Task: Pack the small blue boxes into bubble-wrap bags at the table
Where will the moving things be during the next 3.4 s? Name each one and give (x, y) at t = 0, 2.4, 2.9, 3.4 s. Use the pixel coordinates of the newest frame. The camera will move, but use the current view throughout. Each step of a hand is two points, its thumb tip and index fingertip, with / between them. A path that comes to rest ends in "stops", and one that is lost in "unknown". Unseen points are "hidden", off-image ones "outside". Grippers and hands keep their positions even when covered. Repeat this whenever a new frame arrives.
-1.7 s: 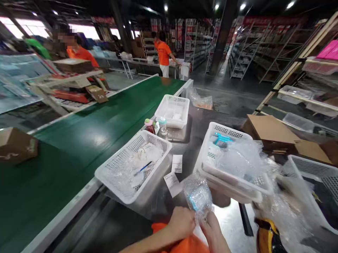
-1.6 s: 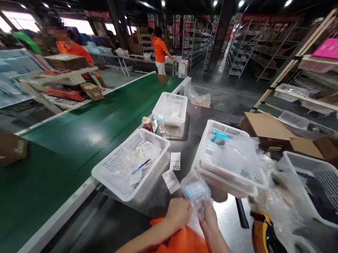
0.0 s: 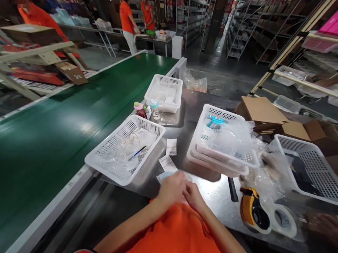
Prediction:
small blue box in bubble wrap: (168, 180) (210, 207) (296, 226) hidden
white paper slip: (167, 164) (216, 207) (323, 224) (307, 212)
right hand: (180, 186)/(179, 187) (217, 211)/(217, 205) (298, 210)/(289, 205) (250, 188)/(247, 188)

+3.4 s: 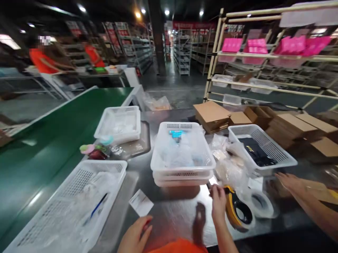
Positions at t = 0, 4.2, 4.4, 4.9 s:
white paper slip: (141, 203) hidden (133, 215) hidden
white plastic basket: (182, 150) (166, 205) stops
small blue box: (176, 136) (176, 136) (173, 176) (173, 168)
right hand: (215, 185)/(215, 185) (187, 175)/(188, 169) (173, 174)/(172, 173) (170, 169)/(170, 166)

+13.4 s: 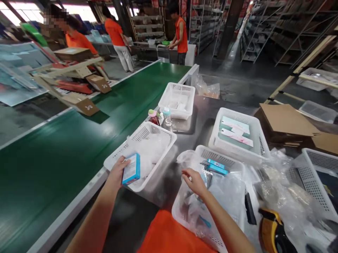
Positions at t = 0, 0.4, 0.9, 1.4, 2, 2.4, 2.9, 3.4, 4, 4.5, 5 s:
small blue box: (131, 169) (182, 200) (201, 216) (215, 218) (199, 211) (200, 200) (195, 197) (198, 210) (191, 212) (190, 200) (191, 197)
single bubble-wrap bag: (186, 162) (181, 164) (176, 169) (174, 167) (170, 176) (173, 186) (179, 179) (181, 199) (179, 182) (186, 185) (184, 186)
left hand: (136, 160)/(133, 155) (184, 187)/(184, 178) (182, 163)/(182, 162) (180, 162)/(177, 165) (181, 178)/(182, 180) (187, 189)/(190, 193) (181, 191)/(188, 186) (189, 188)/(189, 192) (184, 196)/(191, 194) (177, 195)/(180, 196) (174, 200)/(178, 201)
right hand: (183, 175)/(180, 173) (186, 193)/(190, 177) (206, 211)/(211, 198) (222, 217)/(227, 204) (209, 212)/(214, 191) (204, 205)/(206, 188) (198, 207)/(192, 190) (205, 205)/(205, 181) (194, 206)/(191, 188) (193, 198)/(198, 183) (191, 197)/(198, 185)

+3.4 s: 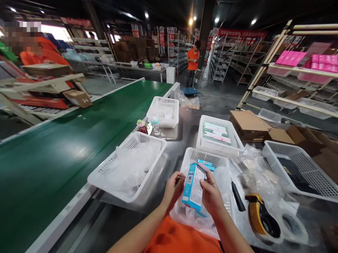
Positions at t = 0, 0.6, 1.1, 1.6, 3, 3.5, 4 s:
small blue box: (194, 186) (189, 196) (186, 189) (187, 187) (193, 180) (188, 181) (192, 190)
single bubble-wrap bag: (178, 188) (176, 171) (182, 177) (180, 179) (184, 177) (180, 181) (183, 187)
left hand: (185, 176)/(185, 181) (181, 181)/(187, 180) (174, 186)/(177, 189) (172, 193)/(175, 194) (196, 198)/(191, 186) (193, 187)/(196, 187) (195, 185)/(196, 183)
right hand: (199, 179)/(197, 165) (191, 189)/(186, 176) (189, 182)/(191, 175) (187, 185)/(192, 178) (190, 188)/(196, 174) (190, 190)/(188, 189) (188, 197)/(188, 188)

